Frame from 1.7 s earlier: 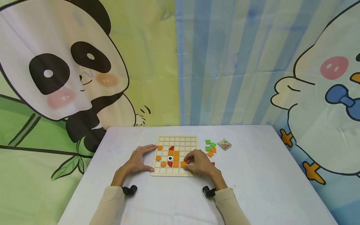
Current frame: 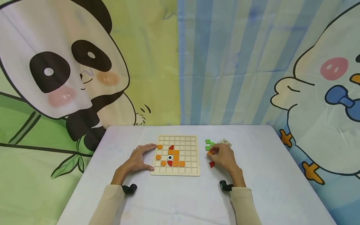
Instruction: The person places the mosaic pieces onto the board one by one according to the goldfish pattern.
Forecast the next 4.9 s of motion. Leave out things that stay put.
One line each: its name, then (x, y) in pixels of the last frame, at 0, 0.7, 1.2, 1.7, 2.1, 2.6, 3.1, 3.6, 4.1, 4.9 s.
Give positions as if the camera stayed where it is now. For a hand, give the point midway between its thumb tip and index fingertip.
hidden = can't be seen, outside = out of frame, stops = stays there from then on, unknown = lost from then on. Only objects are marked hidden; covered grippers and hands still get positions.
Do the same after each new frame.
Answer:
orange square tile: (209, 154) (210, 154) (204, 155) (192, 156) (188, 157) (185, 157) stops
right hand: (207, 155) (210, 156) (205, 157) (193, 158) (188, 159) (185, 159) (183, 159) (182, 160) (183, 159) (213, 150)

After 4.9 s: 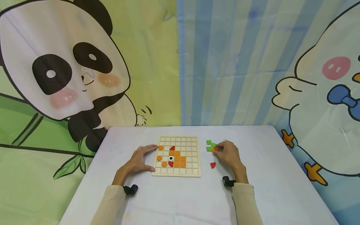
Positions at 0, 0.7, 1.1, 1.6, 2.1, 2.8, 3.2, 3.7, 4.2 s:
orange square tile: (215, 150) (215, 152) (213, 154) (207, 154) (197, 155) (188, 152) (185, 153) stops
right hand: (214, 151) (216, 154) (215, 155) (208, 155) (198, 156) (187, 154) (185, 154) stops

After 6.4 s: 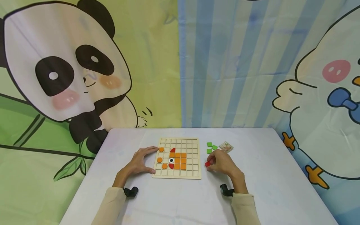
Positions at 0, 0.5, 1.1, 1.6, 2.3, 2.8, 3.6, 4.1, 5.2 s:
red quarter-circle tile: (208, 164) (202, 164) (195, 166) (190, 166) stops
green square tile: (209, 151) (209, 151) (209, 151) (209, 151) (209, 151) (209, 152) (209, 153) (209, 154) (198, 151)
right hand: (206, 166) (201, 167) (194, 169) (189, 169) (189, 168) (193, 161) (209, 155) (210, 156) (198, 152)

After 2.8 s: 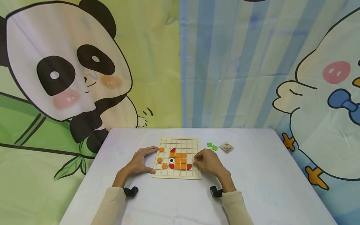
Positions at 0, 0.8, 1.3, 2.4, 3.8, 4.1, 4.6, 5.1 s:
green square tile: (209, 152) (209, 153) (209, 155) (198, 151) (195, 151) stops
right hand: (193, 161) (209, 155) (210, 156) (198, 152) (205, 147) (214, 149) (214, 150) (212, 152)

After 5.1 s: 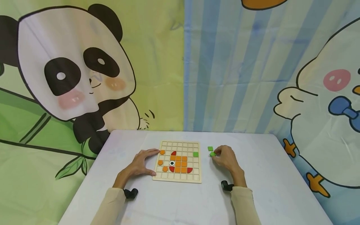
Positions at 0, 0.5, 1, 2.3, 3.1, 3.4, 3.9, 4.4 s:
green square tile: (213, 154) (204, 153) (196, 153) (190, 154) stops
green square tile: (210, 149) (210, 149) (210, 149) (210, 149) (210, 149) (210, 148) (210, 149) (197, 149)
right hand: (213, 156) (203, 155) (195, 154) (189, 155) (206, 149) (210, 149) (210, 150) (197, 149)

